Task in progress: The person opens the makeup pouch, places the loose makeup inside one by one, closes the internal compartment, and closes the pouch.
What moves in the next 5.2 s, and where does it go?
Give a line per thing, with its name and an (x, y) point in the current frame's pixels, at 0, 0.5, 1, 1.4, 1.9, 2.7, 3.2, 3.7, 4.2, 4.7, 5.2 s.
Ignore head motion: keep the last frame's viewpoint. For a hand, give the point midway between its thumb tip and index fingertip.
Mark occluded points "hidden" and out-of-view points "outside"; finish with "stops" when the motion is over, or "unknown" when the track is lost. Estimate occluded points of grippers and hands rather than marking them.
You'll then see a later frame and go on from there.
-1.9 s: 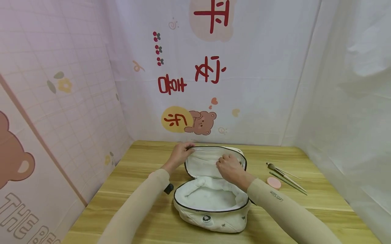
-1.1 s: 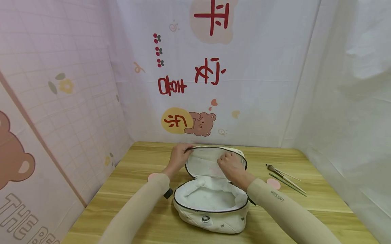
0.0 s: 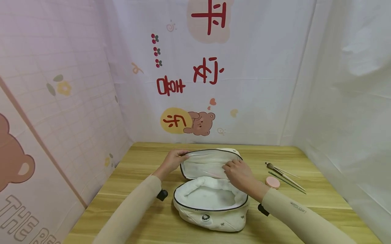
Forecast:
thin green makeup brush: (287, 182) (287, 182) (287, 182) (287, 182) (287, 182) (282, 180) (282, 179) (281, 178) (280, 173) (274, 167) (264, 165)
right hand: (225, 171) (242, 166) (276, 162) (292, 170) (291, 181) (293, 188) (294, 186) (293, 184) (288, 177) (280, 170) (272, 167)

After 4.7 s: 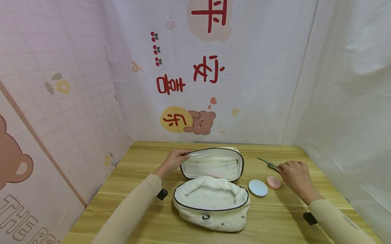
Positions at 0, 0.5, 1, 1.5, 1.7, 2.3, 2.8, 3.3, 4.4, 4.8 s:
thin green makeup brush: (276, 166) (265, 164) (251, 166) (237, 166) (234, 164) (226, 161) (217, 161) (213, 163) (213, 166) (214, 167)
right hand: (281, 169) (273, 166) (259, 168) (245, 167) (242, 165) (233, 161) (228, 161) (222, 162) (224, 164) (225, 164)

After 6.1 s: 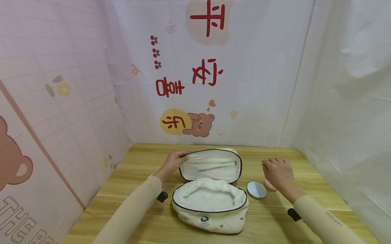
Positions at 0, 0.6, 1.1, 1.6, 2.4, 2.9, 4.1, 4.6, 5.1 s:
large powder brush with cream handle: (285, 178) (285, 178) (285, 178) (284, 178) (285, 176) (280, 170) (248, 160) (235, 160) (229, 159)
right hand: (265, 164) (290, 171) (293, 180) (294, 185) (296, 184) (287, 175) (254, 162) (241, 161) (235, 158)

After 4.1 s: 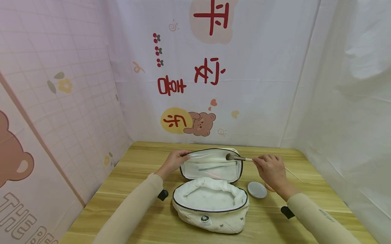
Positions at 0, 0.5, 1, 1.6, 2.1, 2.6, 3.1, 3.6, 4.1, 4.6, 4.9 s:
large powder brush with cream handle: (250, 160) (237, 160) (230, 159) (220, 163) (213, 164) (212, 168) (214, 171) (214, 175) stops
right hand: (255, 162) (243, 161) (237, 158) (227, 162) (221, 166) (218, 169) (222, 170) (225, 169) (248, 163) (290, 168) (298, 172)

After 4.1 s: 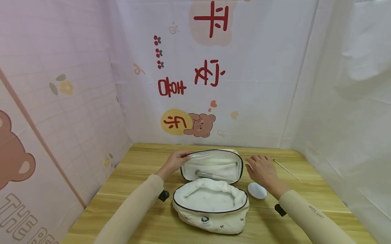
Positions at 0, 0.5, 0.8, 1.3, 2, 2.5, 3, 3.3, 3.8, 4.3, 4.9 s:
slim white makeup brush: (287, 170) (287, 170) (287, 170) (287, 170) (285, 170) (283, 174) (285, 171) (281, 164) (265, 156) (242, 160) (228, 162)
right hand: (248, 164) (289, 168) (297, 172) (299, 181) (298, 181) (299, 183) (301, 181) (295, 173) (278, 160) (257, 161) (243, 160)

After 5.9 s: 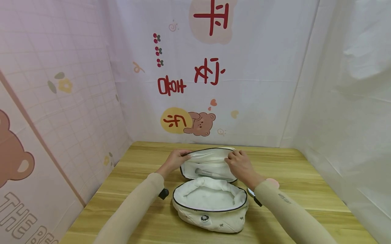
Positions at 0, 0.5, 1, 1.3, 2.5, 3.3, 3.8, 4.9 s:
left hand: (192, 155) (192, 156) (191, 155) (191, 155) (189, 153) (188, 161) (191, 169) (189, 201)
right hand: (229, 161) (224, 163) (222, 163) (223, 164) (241, 158) (241, 167) (240, 173) (247, 177)

